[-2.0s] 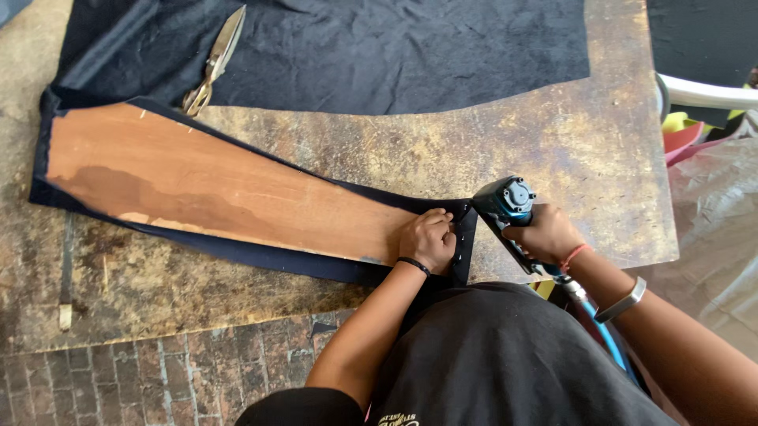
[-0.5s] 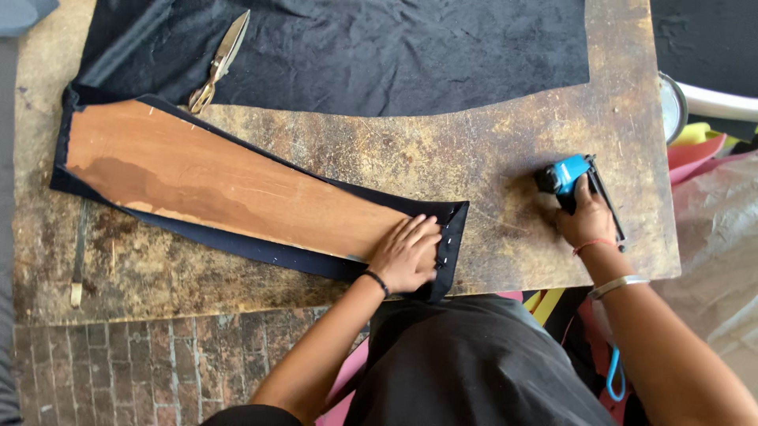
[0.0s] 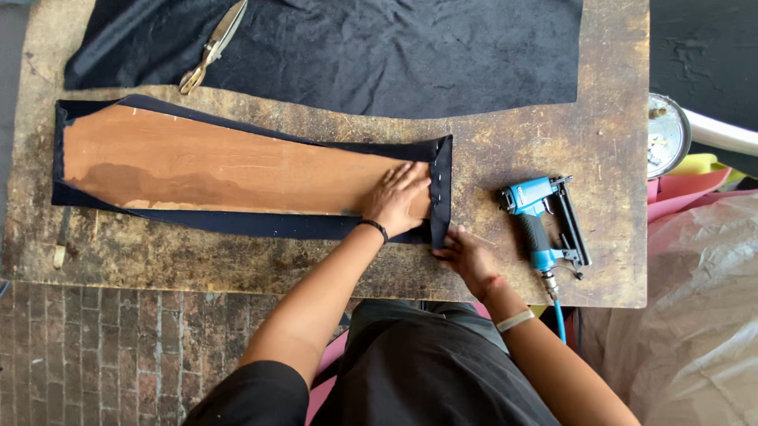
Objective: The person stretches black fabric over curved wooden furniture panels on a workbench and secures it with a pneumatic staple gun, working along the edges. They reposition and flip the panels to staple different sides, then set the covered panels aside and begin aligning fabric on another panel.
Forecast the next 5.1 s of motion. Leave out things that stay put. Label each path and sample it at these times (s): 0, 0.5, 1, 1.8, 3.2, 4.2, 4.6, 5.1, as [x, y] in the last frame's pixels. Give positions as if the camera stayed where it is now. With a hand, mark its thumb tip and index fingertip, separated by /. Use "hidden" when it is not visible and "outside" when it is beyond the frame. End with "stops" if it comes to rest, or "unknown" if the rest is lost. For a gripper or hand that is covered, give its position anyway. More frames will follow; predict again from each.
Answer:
wooden panel wrapped in black fabric: [251, 173] [242, 183] [281, 170] [243, 101] [243, 101] [243, 101] [216, 171] [205, 198]
left hand: [418, 218]/[426, 179] [440, 216]/[409, 151] [425, 201]/[408, 168] [284, 226]/[283, 212] [168, 353]/[167, 342] [319, 248]/[323, 240] [365, 220]/[359, 177] [372, 252]/[351, 184]
right hand: [460, 224]/[443, 228] [429, 256]/[431, 249] [436, 224]/[435, 223] [326, 189]/[326, 194] [196, 300]/[201, 302] [393, 279]/[409, 261] [366, 253]/[378, 238] [361, 269]/[361, 289]

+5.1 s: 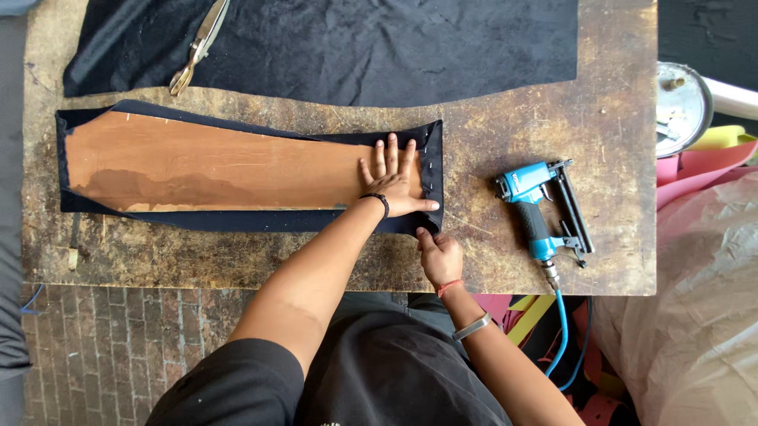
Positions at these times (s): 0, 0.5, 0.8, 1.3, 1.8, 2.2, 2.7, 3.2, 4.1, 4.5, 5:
wooden panel wrapped in black fabric: [249, 173] [259, 181] [271, 182] [276, 185] [279, 189] [281, 187] [282, 186] [282, 166] [344, 135] [377, 149] [463, 58]
blue pneumatic staple gun: [545, 211] [545, 211] [545, 211] [545, 211] [578, 194] [519, 212] [522, 188] [581, 178] [576, 161] stops
left hand: [435, 211]/[410, 140] [431, 205]/[431, 150] [450, 219]/[453, 153] [469, 181]/[461, 149] [480, 175]/[465, 149] [485, 173]/[470, 147] [485, 163]/[473, 141] [442, 166]/[444, 140] [239, 173]/[254, 180] [258, 157]/[264, 184] outside
right hand: [421, 231]/[422, 253] [436, 204]/[438, 223] [455, 181]/[456, 194] [485, 173]/[475, 184] [561, 225]/[597, 201] [507, 233]/[527, 238] [512, 208]/[526, 221] [554, 196]/[578, 177] [340, 123]/[349, 89] [376, 118]/[391, 117] [455, 92]/[453, 102]

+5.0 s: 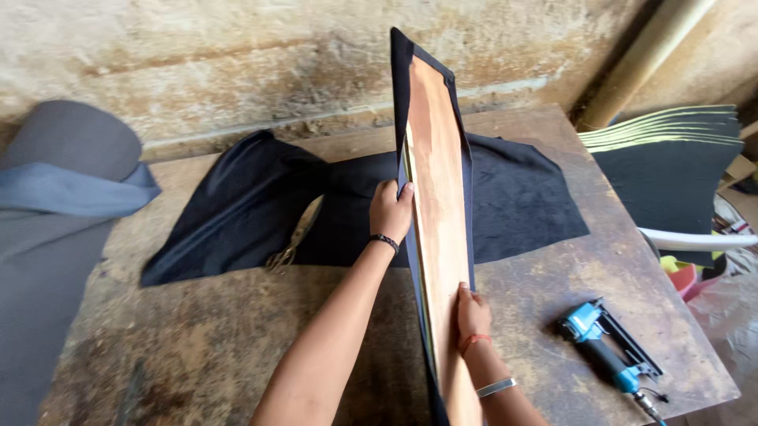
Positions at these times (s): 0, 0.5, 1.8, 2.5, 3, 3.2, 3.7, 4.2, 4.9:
wooden panel wrapped in black fabric: [442, 248] [449, 260] [444, 279] [455, 261] [455, 252] [449, 252] [434, 268] [434, 266] [429, 259]
blue pneumatic staple gun: [608, 347] [608, 347] [595, 341] [540, 282] [540, 282] [540, 282] [540, 282] [531, 287] [499, 177]
left hand: [410, 183]/[402, 186] [439, 185]/[427, 187] [461, 281]/[442, 235] [471, 173]/[466, 158] [482, 174]/[478, 157] [466, 207]/[451, 182] [444, 201]/[433, 157] [441, 199]/[429, 158] [436, 205]/[424, 158]
right hand: [463, 283]/[459, 289] [459, 290]/[447, 300] [538, 349]/[566, 328] [494, 171]/[480, 173] [496, 179]/[482, 184] [485, 173]/[471, 182] [458, 246]/[465, 247] [516, 310]/[522, 285] [475, 194]/[477, 186]

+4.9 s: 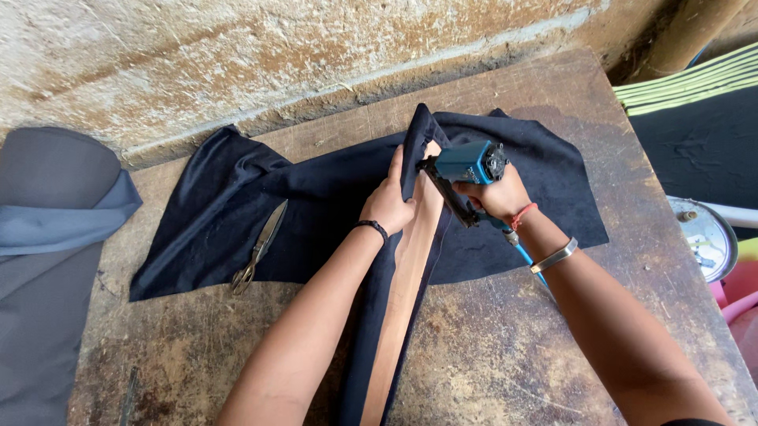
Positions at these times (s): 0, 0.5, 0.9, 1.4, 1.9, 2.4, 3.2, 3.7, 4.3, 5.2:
wooden panel wrapped in black fabric: [403, 266] [405, 270] [412, 278] [419, 280] [407, 276] [399, 279] [395, 290] [400, 287] [418, 270] [399, 253]
blue pneumatic staple gun: [468, 180] [466, 222] [504, 276] [504, 276] [504, 276] [474, 248] [447, 290] [466, 278] [501, 307] [501, 307]
left hand: [412, 201]/[395, 143] [418, 215]/[394, 146] [449, 200]/[420, 149] [433, 245]/[421, 206] [412, 261]/[391, 211] [403, 258]/[387, 199] [398, 269]/[382, 200] [400, 266]/[385, 204] [395, 282]/[401, 255] [388, 289]/[371, 235]
right hand: [456, 187]/[460, 177] [447, 225]/[460, 213] [445, 258]/[436, 268] [450, 232]/[438, 243] [424, 218]/[414, 228] [481, 261]/[493, 232] [436, 283]/[442, 283] [453, 290]/[467, 286] [437, 266]/[424, 272] [400, 256]/[398, 273]

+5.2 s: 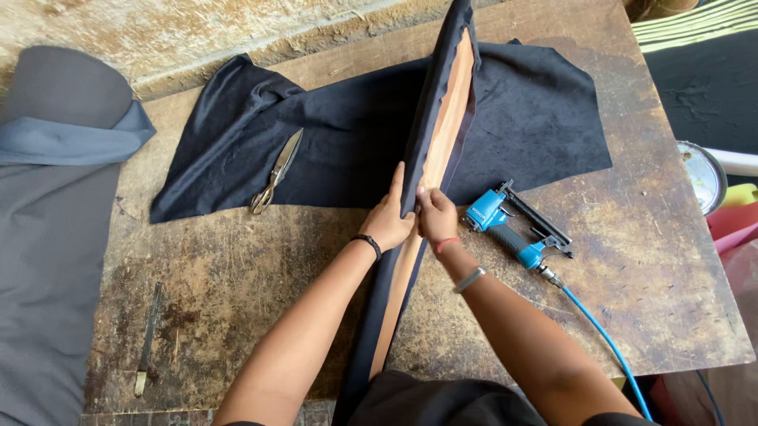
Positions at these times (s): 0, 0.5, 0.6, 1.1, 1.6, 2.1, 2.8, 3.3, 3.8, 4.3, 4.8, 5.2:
wooden panel wrapped in black fabric: [420, 183] [421, 185] [418, 187] [419, 189] [417, 191] [432, 172] [439, 195] [449, 171] [421, 180] [425, 182] stops
blue pneumatic staple gun: [516, 226] [491, 200] [482, 203] [450, 223] [447, 239] [522, 246] [522, 246] [522, 246] [522, 246] [479, 234] [445, 254] [438, 272]
left hand: [410, 217]/[395, 164] [408, 214]/[393, 158] [408, 213]/[394, 157] [402, 217]/[387, 154] [403, 236]/[388, 158] [425, 187]/[408, 142] [409, 239]/[416, 211] [462, 216]/[456, 168] [403, 247]/[388, 192] [400, 248]/[387, 193] [395, 249]/[384, 190] [396, 265]/[382, 192]
right hand: [421, 188]/[418, 205] [479, 215]/[492, 193] [469, 204]/[470, 187] [438, 228]/[441, 224] [434, 239]/[440, 238] [433, 246]/[432, 245] [453, 221]/[437, 224] [457, 227]/[446, 223] [440, 236]/[449, 236] [468, 238]/[477, 242] [436, 253]/[443, 255] [431, 273]/[438, 270]

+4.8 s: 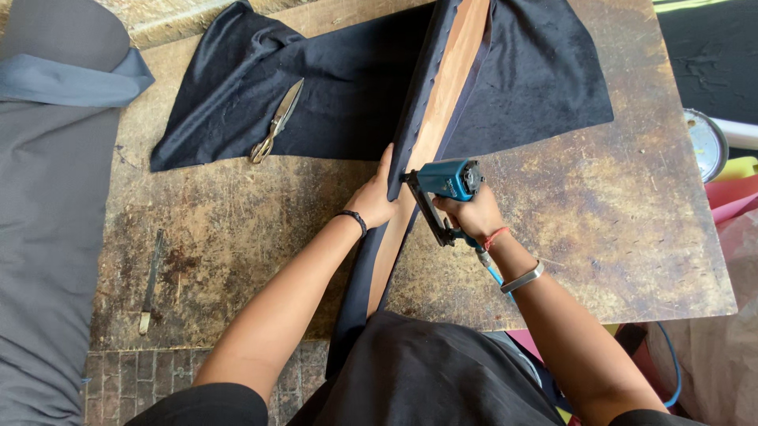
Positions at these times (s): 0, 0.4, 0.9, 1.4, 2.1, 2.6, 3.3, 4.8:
wooden panel wrapped in black fabric: [424, 136] [424, 136] [443, 125] [445, 134] [441, 137] [449, 126] [434, 126] [432, 138]
blue pneumatic staple gun: [445, 198] [438, 218] [519, 230] [519, 230] [519, 230] [519, 230] [515, 220] [469, 246]
left hand: [396, 201]/[386, 141] [396, 216]/[384, 142] [427, 175]/[413, 119] [405, 230]/[406, 198] [432, 235]/[427, 183] [426, 241]/[412, 189] [400, 228]/[391, 171] [404, 240]/[391, 174]
right hand: [436, 203]/[442, 205] [430, 223]/[437, 222] [455, 222]/[463, 213] [433, 214]/[431, 221] [441, 210]/[433, 222] [442, 200]/[431, 208] [492, 227]/[513, 193] [455, 248]/[468, 220]

